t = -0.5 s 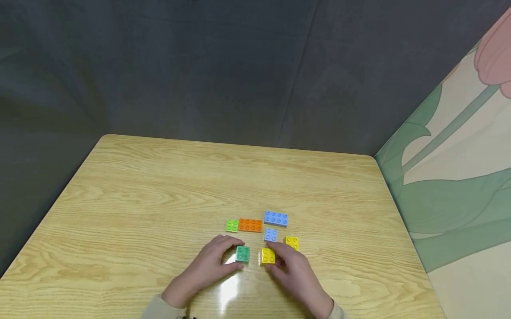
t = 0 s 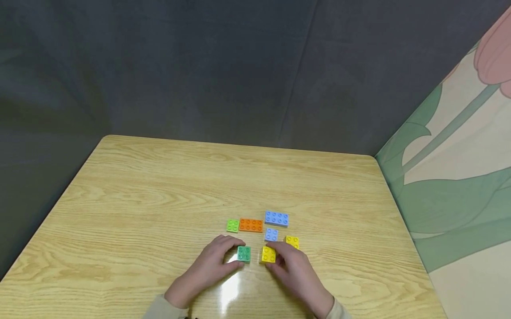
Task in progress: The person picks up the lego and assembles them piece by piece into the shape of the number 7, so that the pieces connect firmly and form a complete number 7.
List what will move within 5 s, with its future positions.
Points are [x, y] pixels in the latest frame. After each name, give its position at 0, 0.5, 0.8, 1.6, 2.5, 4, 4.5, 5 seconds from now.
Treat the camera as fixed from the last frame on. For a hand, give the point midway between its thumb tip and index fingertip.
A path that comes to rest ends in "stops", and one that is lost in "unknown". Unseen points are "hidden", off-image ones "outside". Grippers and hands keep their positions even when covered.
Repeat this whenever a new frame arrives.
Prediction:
yellow square lego brick: [268, 255] [264, 247] [255, 246] [248, 250] stops
right hand: [272, 254] [268, 248] [259, 248] [251, 250] [250, 250] [247, 251] stops

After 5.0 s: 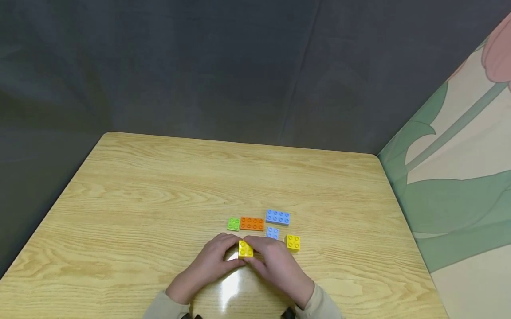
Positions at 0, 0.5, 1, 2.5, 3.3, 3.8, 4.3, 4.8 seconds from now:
right hand: [247, 251] [246, 251] [246, 252] [266, 247] [294, 242] stops

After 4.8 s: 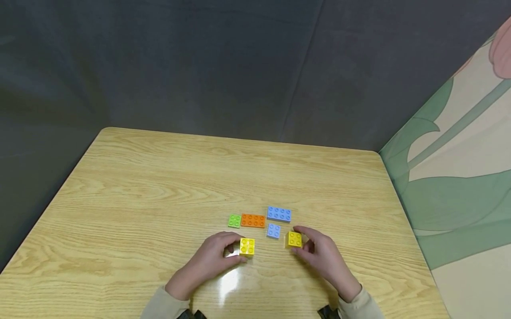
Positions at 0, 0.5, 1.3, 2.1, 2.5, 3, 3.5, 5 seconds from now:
yellow square lego brick: [295, 239] [295, 240] [290, 240] [283, 240] [279, 239] [275, 240] [272, 239] [259, 241]
right hand: [299, 241] [298, 242] [295, 242] [288, 241] [283, 241] [279, 241] [276, 241] [263, 242]

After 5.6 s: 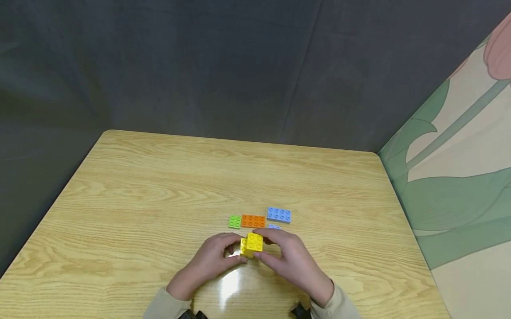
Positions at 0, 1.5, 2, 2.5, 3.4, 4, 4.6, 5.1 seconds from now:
right hand: [260, 244] [251, 244] stops

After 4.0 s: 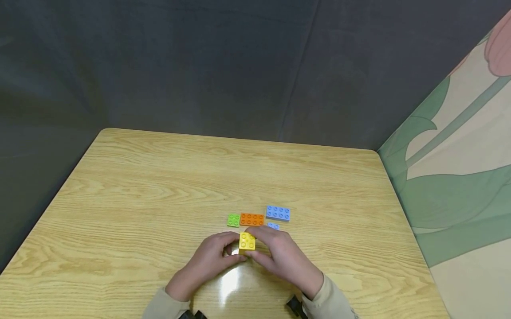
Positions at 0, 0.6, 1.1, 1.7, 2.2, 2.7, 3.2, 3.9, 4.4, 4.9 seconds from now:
right hand: [248, 245] [249, 245] [248, 244] [251, 241] [251, 240] [264, 236] [268, 226] [264, 219] stops

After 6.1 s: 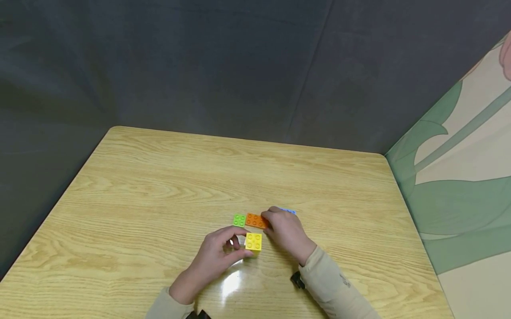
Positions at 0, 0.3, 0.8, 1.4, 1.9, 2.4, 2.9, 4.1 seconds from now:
orange rectangular lego plate: [257, 221] [257, 221] [259, 221] [264, 218] [270, 217] [272, 221] [267, 230] [256, 240]
right hand: [269, 225] [270, 224] [271, 223] [276, 221] [281, 221] [282, 224] [279, 233] [267, 242]

